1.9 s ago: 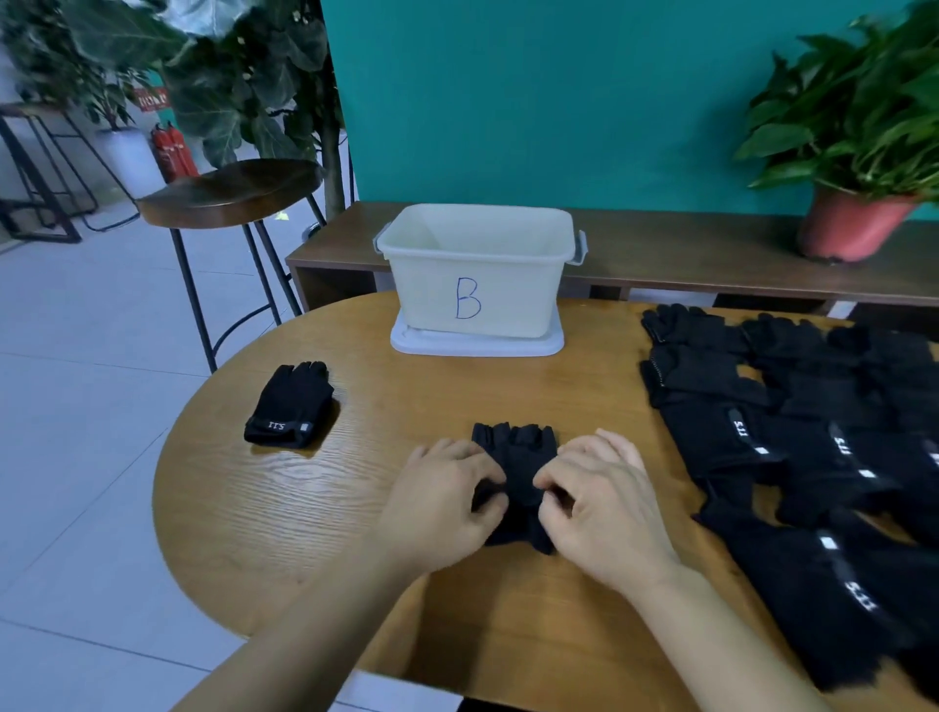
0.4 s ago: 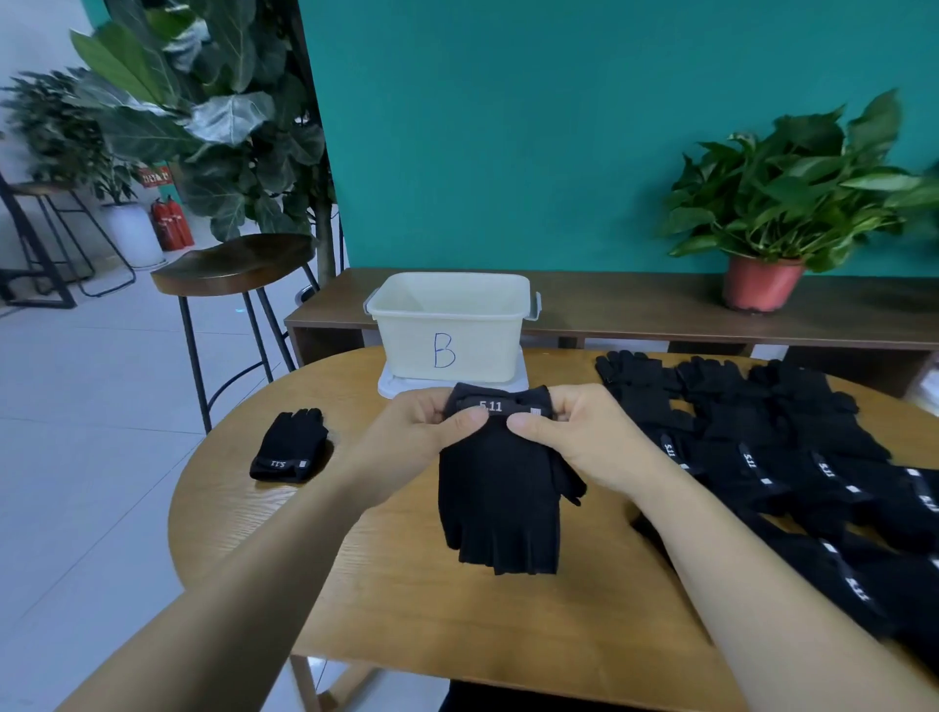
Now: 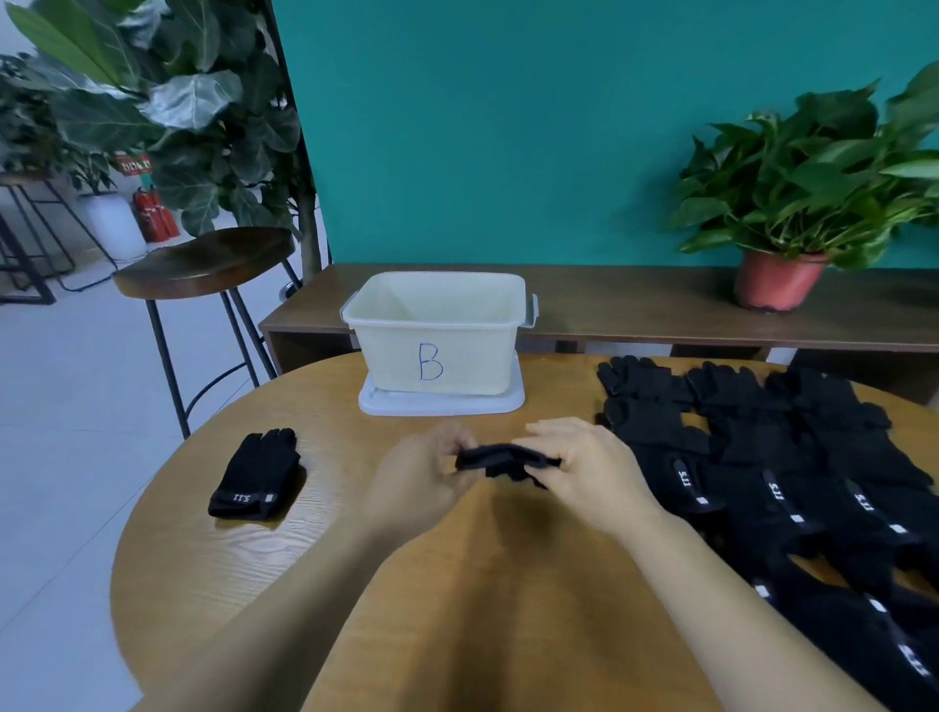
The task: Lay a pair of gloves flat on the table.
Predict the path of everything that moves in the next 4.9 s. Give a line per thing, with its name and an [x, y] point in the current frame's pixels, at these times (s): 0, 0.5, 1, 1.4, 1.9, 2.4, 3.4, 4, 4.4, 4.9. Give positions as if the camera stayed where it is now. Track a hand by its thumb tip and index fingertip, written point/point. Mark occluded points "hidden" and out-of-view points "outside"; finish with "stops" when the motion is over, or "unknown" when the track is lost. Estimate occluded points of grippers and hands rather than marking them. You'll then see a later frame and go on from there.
black fingerless glove: [506, 461] [521, 577] [513, 556] [504, 589] [517, 567] stops
black fingerless glove: [257, 476] [257, 476] [257, 476] [257, 476] [257, 476] [254, 473] [376, 491] [484, 474] [514, 442] [527, 442]
left hand: [479, 469]/[474, 465] [493, 554]/[507, 519] [511, 559]/[482, 490] [410, 543]/[383, 477] [253, 504]/[243, 460] [264, 521]/[262, 476] [380, 427]/[387, 420] [471, 428]/[486, 420] [488, 408]/[507, 402] [508, 424]/[520, 421]
right hand: [527, 462]/[499, 452] [559, 547]/[537, 511] [530, 561]/[531, 502] [473, 532]/[475, 484] [312, 511]/[310, 467] [278, 493]/[271, 488] [432, 466]/[441, 462] [502, 434]/[508, 455] [538, 421]/[526, 416] [552, 437]/[538, 424]

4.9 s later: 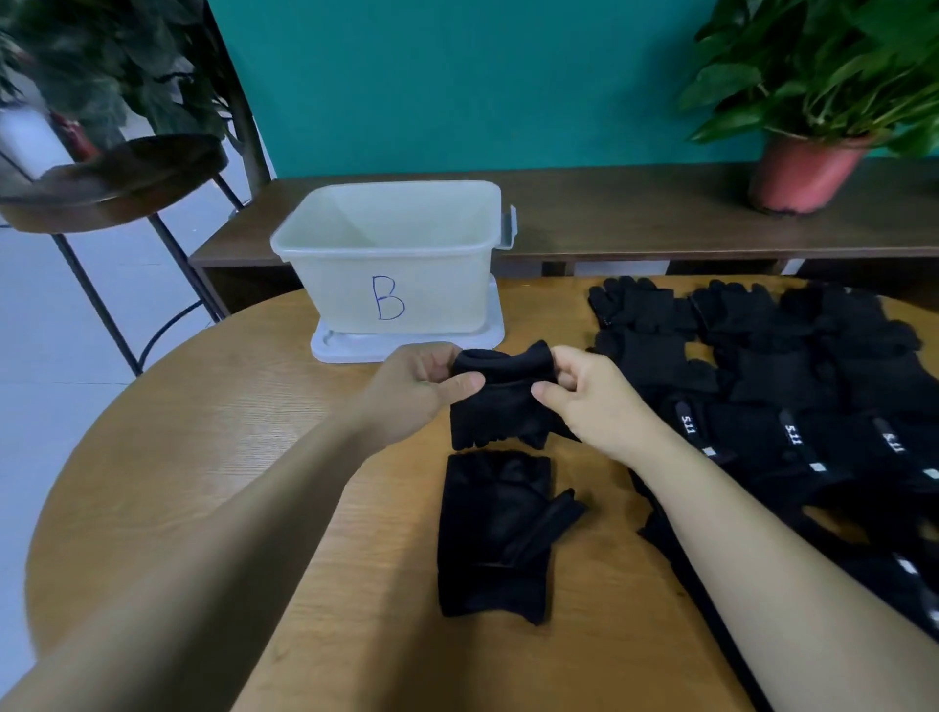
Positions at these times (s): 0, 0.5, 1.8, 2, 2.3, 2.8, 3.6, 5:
black fingerless glove: [496, 534] [496, 534] [496, 534] [496, 534] [496, 534] [508, 597] [515, 567] hidden
black fingerless glove: [503, 398] [491, 501] [492, 522] [500, 529] [493, 526] [497, 521] [511, 537] [499, 506]
left hand: [480, 376]/[495, 371] [462, 559]/[474, 536] [501, 533]/[474, 457] [500, 543]/[467, 459] [460, 572]/[439, 475] [465, 614]/[485, 553] [476, 582]/[491, 560] [480, 508]/[476, 463]
right hand: [535, 386]/[517, 371] [539, 516]/[509, 492] [491, 521]/[504, 450] [510, 500]/[524, 438] [535, 488]/[559, 437] [538, 637]/[512, 525] [553, 587]/[534, 535] [530, 502]/[503, 473]

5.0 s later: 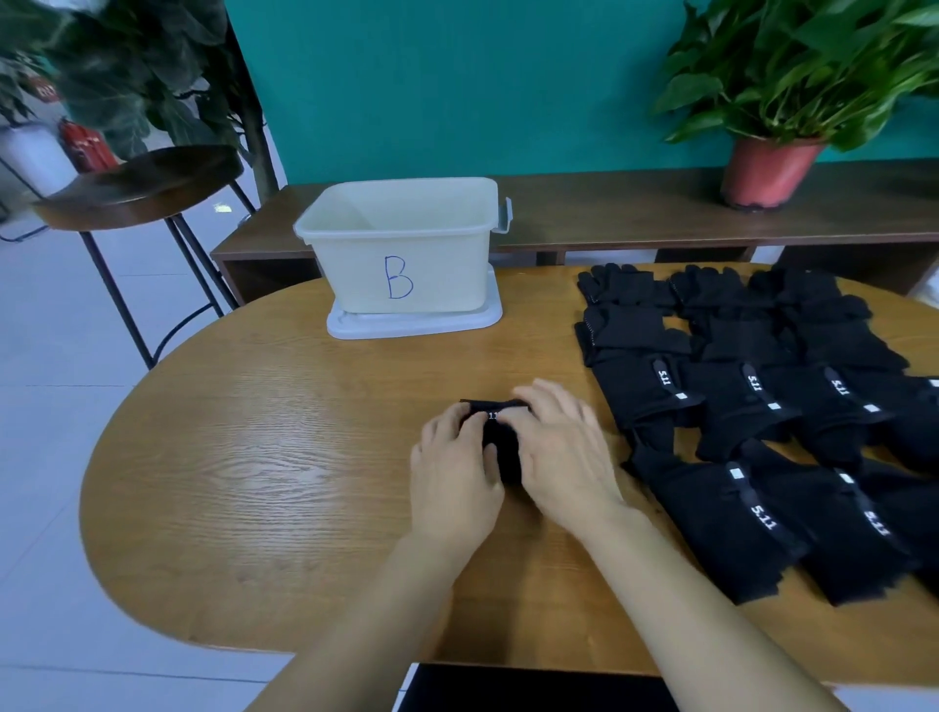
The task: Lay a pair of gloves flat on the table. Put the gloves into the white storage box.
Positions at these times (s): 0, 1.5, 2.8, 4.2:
black fingerless glove: [500, 440] [640, 513] [616, 522] [616, 522]
white storage box marked B: [402, 245] [402, 245] [402, 245] [410, 224]
left hand: [484, 443]/[480, 409] [621, 541]/[617, 473] [359, 293]/[343, 223] [359, 218]/[325, 149]
right hand: [527, 436]/[504, 414] [632, 561]/[634, 542] [446, 273]/[466, 225] [429, 220]/[479, 153]

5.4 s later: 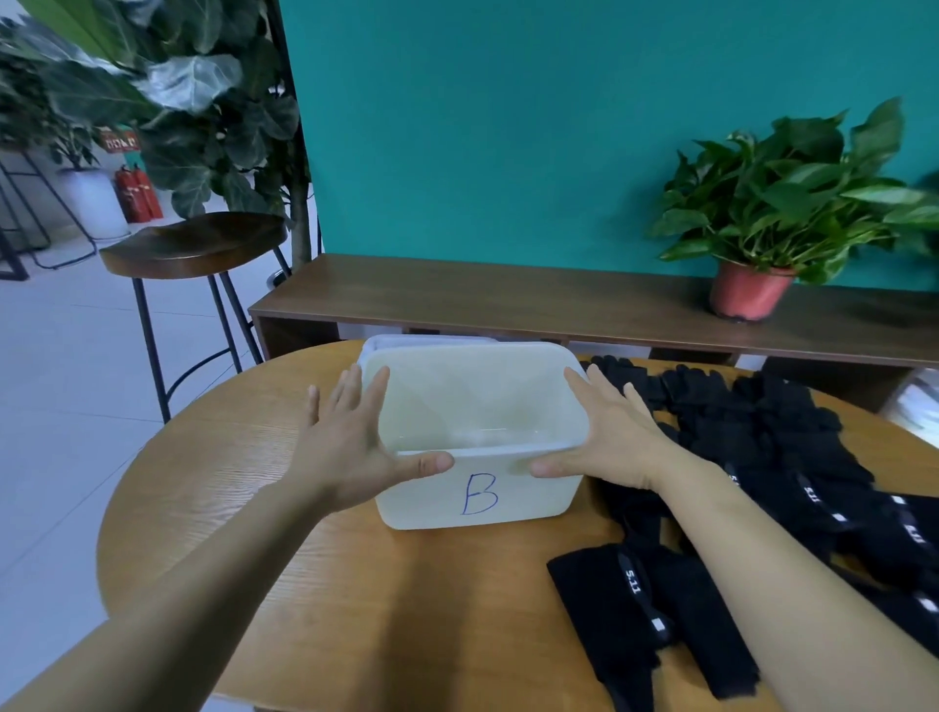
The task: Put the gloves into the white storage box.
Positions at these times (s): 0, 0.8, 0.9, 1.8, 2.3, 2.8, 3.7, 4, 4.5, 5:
black fingerless glove: [609, 605] [609, 605] [609, 605] [554, 612] [537, 607] [539, 612] [577, 654] [584, 655] [615, 445] [535, 340]
white storage box marked B: [477, 433] [484, 422] [481, 423] [481, 423] [481, 423] [481, 423] [481, 423] [481, 423] [481, 423] [481, 410]
left hand: [447, 455]/[386, 359] [479, 442]/[428, 363] [509, 466]/[488, 405] [528, 598]/[541, 548] [523, 586]/[527, 565] [525, 590]/[519, 576] [530, 610]/[533, 603] [549, 630]/[541, 602] [458, 398]/[437, 361] [445, 389]/[374, 350]
right hand: [526, 467]/[567, 366] [556, 436]/[598, 369] [583, 458]/[619, 397] [567, 616]/[541, 559] [561, 614]/[541, 551] [538, 593]/[529, 536] [540, 603]/[549, 595] [547, 601]/[549, 591] [588, 409]/[575, 393] [504, 317]/[495, 307]

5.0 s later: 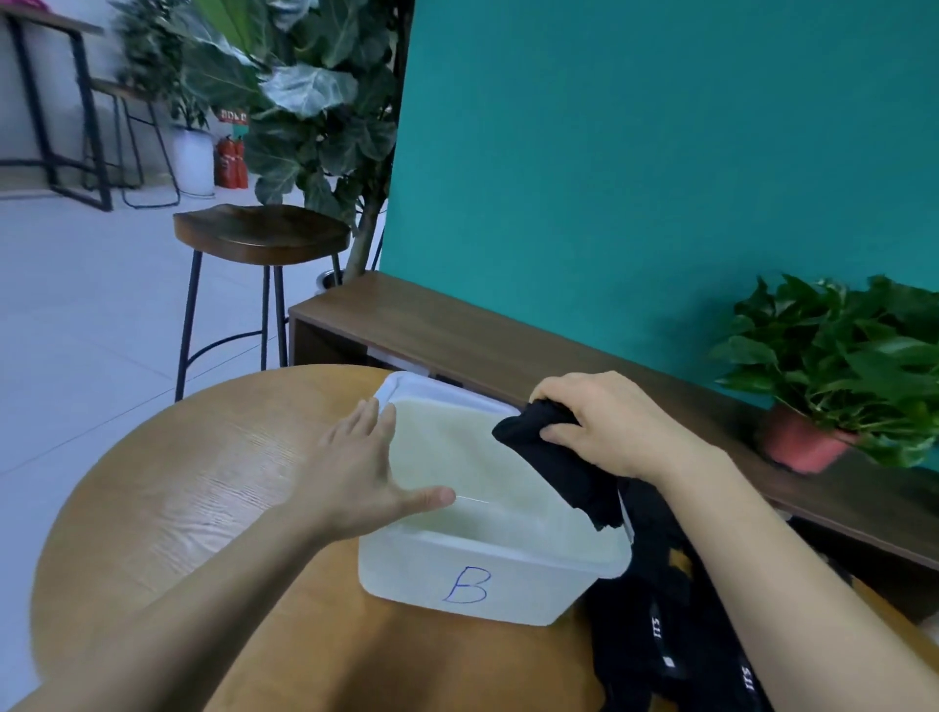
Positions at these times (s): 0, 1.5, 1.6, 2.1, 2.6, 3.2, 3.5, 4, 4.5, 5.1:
black fingerless glove: [565, 461] [493, 589] [492, 587] [489, 578] [521, 607] stops
white storage box marked B: [484, 506] [494, 530] [494, 527] [491, 514] [484, 517] [498, 535] [510, 545] stops
left hand: [453, 488]/[393, 406] [435, 618]/[368, 437] [435, 619]/[366, 436] [445, 610]/[372, 432] [453, 597]/[391, 436] [470, 613]/[401, 454] [475, 627]/[413, 453] [477, 626]/[411, 451] [475, 619]/[418, 446] [478, 616]/[420, 444]
right hand: [538, 421]/[531, 406] [488, 563]/[459, 507] [499, 557]/[472, 509] [534, 568]/[488, 543] [554, 553]/[539, 533] outside outside outside outside outside

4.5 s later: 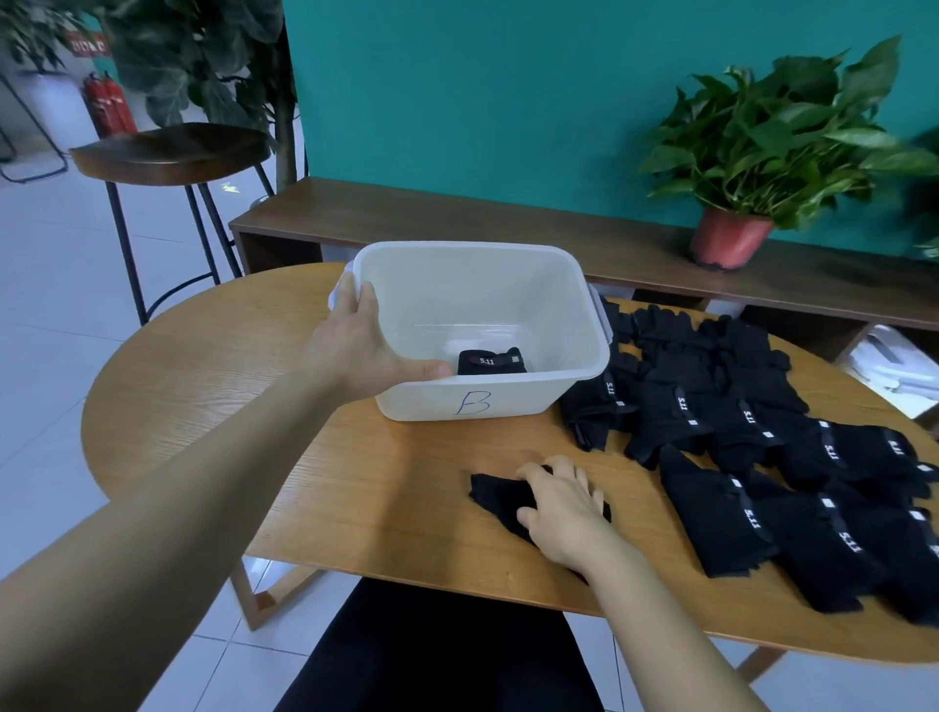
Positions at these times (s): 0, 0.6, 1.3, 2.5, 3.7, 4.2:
white storage box marked B: [477, 330] [478, 330] [484, 325] [484, 310] [481, 315] [442, 314]
pair of black fingerless gloves: [525, 506] [531, 531] [525, 288] [482, 322] [494, 305] [494, 305]
left hand: [453, 371]/[380, 275] [455, 368]/[382, 272] [445, 373]/[374, 265] [447, 373]/[382, 259] [457, 364]/[380, 263] [431, 357]/[338, 272]
right hand: [525, 500]/[517, 469] [524, 499]/[517, 479] [523, 280]/[518, 267] [516, 328]/[480, 306] [551, 343]/[556, 318] [534, 333]/[536, 307]

